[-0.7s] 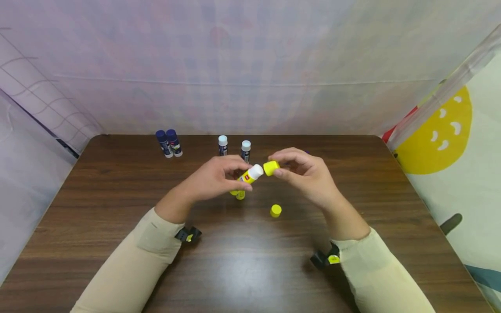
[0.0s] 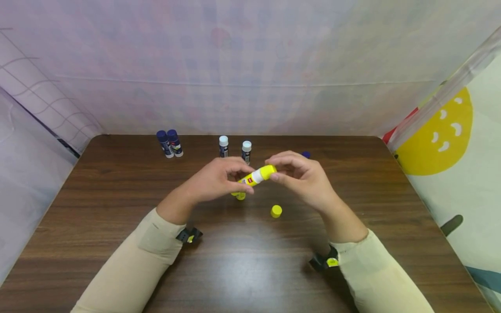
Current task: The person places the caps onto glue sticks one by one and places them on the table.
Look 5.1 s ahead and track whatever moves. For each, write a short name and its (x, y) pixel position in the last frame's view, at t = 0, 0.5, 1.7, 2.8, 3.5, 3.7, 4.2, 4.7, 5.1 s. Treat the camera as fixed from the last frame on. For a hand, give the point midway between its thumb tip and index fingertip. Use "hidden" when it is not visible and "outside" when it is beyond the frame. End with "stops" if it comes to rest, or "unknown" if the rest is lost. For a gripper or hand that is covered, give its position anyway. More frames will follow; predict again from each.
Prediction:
yellow glue stick: (248, 181) (249, 182) (249, 181) (250, 178) (250, 177) (251, 177) (251, 178) (248, 174) (245, 169)
yellow glue stick cap: (268, 171) (267, 173) hidden hidden (266, 171) (266, 171) (266, 171) (264, 166) (261, 160)
left hand: (263, 183) (263, 183) (262, 184) (265, 182) (264, 181) (264, 180) (264, 180) (261, 176) (259, 172)

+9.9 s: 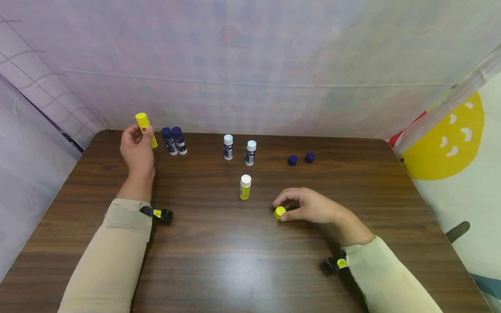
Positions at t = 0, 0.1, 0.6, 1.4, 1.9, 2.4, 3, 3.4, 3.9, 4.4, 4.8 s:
yellow glue stick: (149, 134) (149, 135) (153, 137) (159, 143) stops
yellow glue stick cap: (142, 118) (142, 120) (146, 124) (154, 131) stops
left hand: (158, 127) (159, 128) (161, 131) (166, 137) (168, 138) (168, 139) (168, 136) (165, 132) (163, 129) (160, 126) (165, 126)
right hand: (283, 211) (283, 211) (282, 212) (282, 212) (282, 211) (282, 211) (282, 210) (282, 209) (283, 207) (284, 202) (284, 201)

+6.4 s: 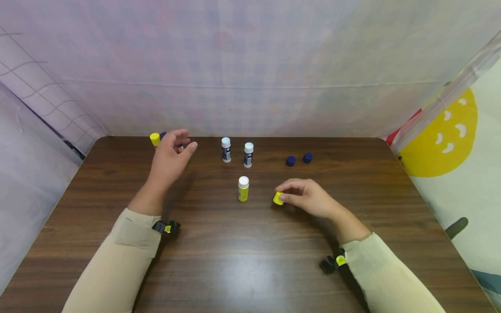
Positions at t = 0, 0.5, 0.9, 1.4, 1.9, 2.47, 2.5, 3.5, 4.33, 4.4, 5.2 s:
yellow glue stick cap: (279, 198) (279, 195) (280, 193) (279, 192) (280, 191) (280, 189) (280, 189) (282, 187) (281, 187) (281, 188) (281, 182)
left hand: (201, 138) (208, 141) (216, 146) (226, 152) (238, 160) (250, 174) (251, 174) (257, 186) (254, 188) (254, 188) (255, 178)
right hand: (284, 194) (285, 191) (286, 189) (286, 188) (287, 186) (287, 185) (287, 185) (289, 182) (288, 183) (289, 183) (289, 178)

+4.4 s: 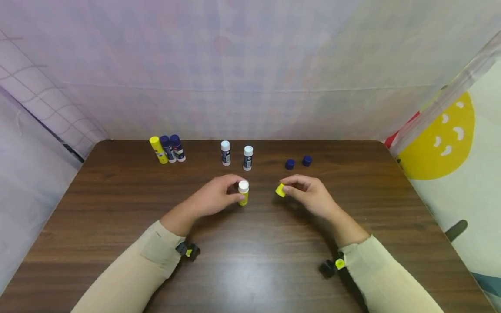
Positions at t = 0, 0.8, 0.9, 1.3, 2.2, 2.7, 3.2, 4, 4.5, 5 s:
yellow glue stick: (243, 193) (243, 185) (243, 185) (241, 182) (240, 181) (242, 182) (243, 182) (244, 186) stops
yellow glue stick cap: (281, 190) (281, 185) (281, 183) (273, 174) (269, 161) (269, 162) (264, 164) (260, 170) stops
left hand: (254, 190) (254, 181) (254, 180) (253, 177) (253, 175) (255, 178) (256, 178) (258, 180) (260, 182) (260, 184)
right hand: (288, 185) (289, 180) (288, 178) (281, 169) (278, 157) (277, 159) (274, 162) (270, 166) (267, 168) (266, 170)

